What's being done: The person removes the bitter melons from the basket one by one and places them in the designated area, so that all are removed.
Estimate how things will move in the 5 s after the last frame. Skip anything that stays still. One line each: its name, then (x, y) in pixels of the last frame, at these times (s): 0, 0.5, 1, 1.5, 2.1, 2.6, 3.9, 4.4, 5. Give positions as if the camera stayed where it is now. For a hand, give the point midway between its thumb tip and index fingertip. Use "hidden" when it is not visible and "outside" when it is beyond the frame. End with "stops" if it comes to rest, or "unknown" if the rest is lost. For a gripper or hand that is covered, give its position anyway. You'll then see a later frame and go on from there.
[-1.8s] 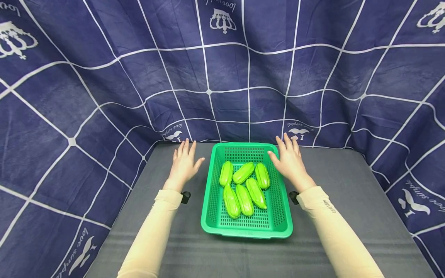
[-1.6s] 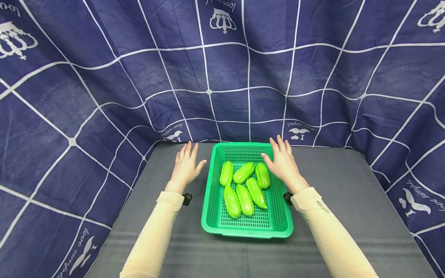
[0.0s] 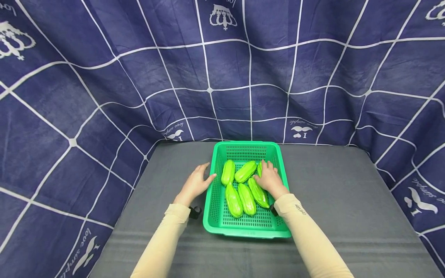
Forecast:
green bitter melon: (261, 171) (261, 171) (262, 169) (261, 169) (261, 169) (262, 168) (297, 151) (303, 166) (300, 176)
right hand: (258, 168) (258, 169) (261, 171) (260, 172) (260, 174) (260, 170) (299, 150) (305, 164) (302, 175)

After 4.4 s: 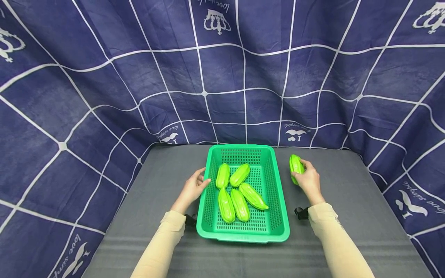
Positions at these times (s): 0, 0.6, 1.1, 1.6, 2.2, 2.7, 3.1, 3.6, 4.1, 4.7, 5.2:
green bitter melon: (296, 169) (294, 180) (293, 180) (297, 177) (296, 181) stops
right hand: (299, 167) (296, 178) (296, 179) (299, 178) (302, 172) (297, 160) (281, 151) (259, 162) (248, 176) (250, 191) (251, 196)

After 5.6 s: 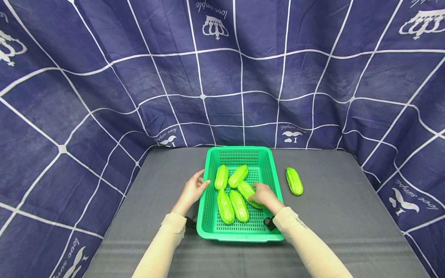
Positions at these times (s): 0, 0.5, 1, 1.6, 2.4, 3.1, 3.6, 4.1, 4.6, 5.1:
green bitter melon: (250, 194) (248, 180) (265, 159) (299, 158) (309, 176) (304, 181) stops
right hand: (249, 195) (248, 180) (267, 160) (303, 160) (313, 179) (310, 184) (307, 184) (310, 179) (304, 157) (275, 152)

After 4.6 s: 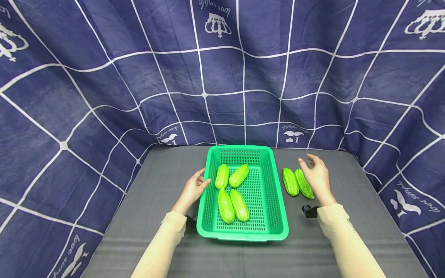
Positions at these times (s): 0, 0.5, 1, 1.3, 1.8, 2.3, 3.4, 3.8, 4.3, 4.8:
green bitter melon: (239, 205) (239, 205) (239, 205) (239, 205) (239, 205) (240, 206) (244, 182) (260, 164) (286, 155) (309, 161)
right hand: (305, 158) (277, 152) (250, 167) (239, 177) (235, 194) (235, 203) (242, 180) (260, 161) (289, 154) (314, 160)

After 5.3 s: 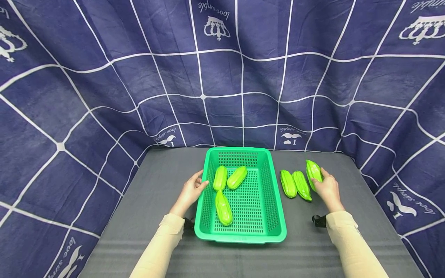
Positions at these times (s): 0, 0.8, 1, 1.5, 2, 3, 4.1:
green bitter melon: (314, 175) (315, 185) (315, 187) stops
right hand: (319, 175) (321, 184) (321, 186) (318, 187) (318, 187) (284, 159) (223, 183)

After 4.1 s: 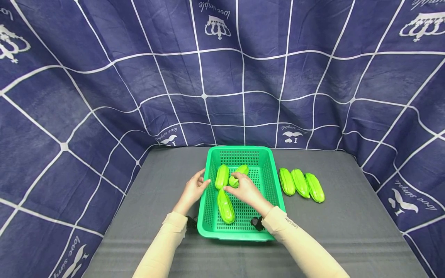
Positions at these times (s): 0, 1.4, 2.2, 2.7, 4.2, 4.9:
green bitter melon: (225, 207) (225, 207) (226, 198) (239, 175) (293, 197) (292, 213)
right hand: (225, 182) (221, 206) (223, 197) (239, 173) (295, 194) (293, 212)

